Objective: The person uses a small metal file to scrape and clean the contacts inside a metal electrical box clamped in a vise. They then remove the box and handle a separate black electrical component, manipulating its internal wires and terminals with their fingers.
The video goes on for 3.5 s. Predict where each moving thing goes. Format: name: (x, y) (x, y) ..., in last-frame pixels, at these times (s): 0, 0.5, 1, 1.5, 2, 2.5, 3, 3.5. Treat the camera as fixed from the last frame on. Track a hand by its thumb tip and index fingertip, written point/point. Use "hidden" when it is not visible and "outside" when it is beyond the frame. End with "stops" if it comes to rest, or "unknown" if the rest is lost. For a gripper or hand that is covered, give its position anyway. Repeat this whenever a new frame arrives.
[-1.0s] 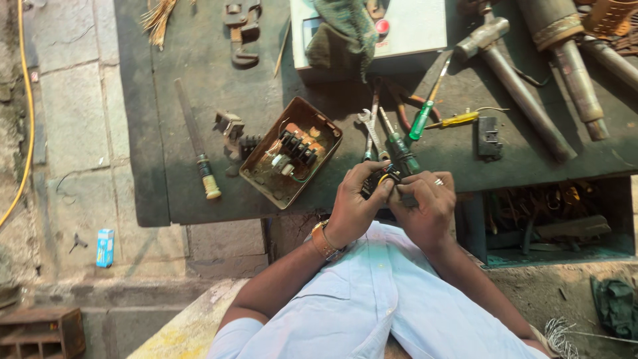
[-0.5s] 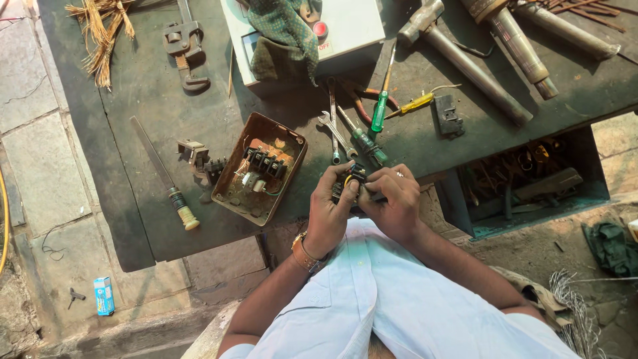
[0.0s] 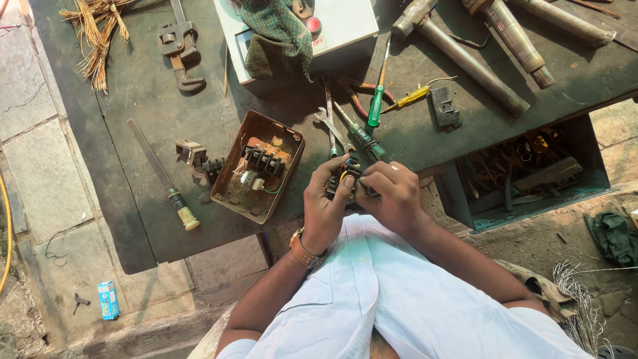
black electrical contactor with yellow wire: (345, 178) (347, 182) (348, 185) (345, 188) (344, 181) (338, 189) (343, 192) (324, 187)
small thin dark abrasive strip: hidden hidden hidden hidden hidden (366, 173) (361, 174) (406, 136)
left hand: (352, 180)/(347, 159) (354, 183)/(349, 161) (355, 185)/(350, 165) (351, 186)/(345, 167) (346, 187)/(339, 168) (326, 176)/(344, 165) (315, 172)/(350, 169) (297, 173)/(329, 164)
right hand: (354, 185)/(367, 186) (357, 188)/(368, 187) (360, 193)/(371, 187) (360, 188)/(365, 186) (358, 183)/(365, 180) (373, 174)/(381, 172) (364, 172)/(368, 167) (408, 141)/(410, 129)

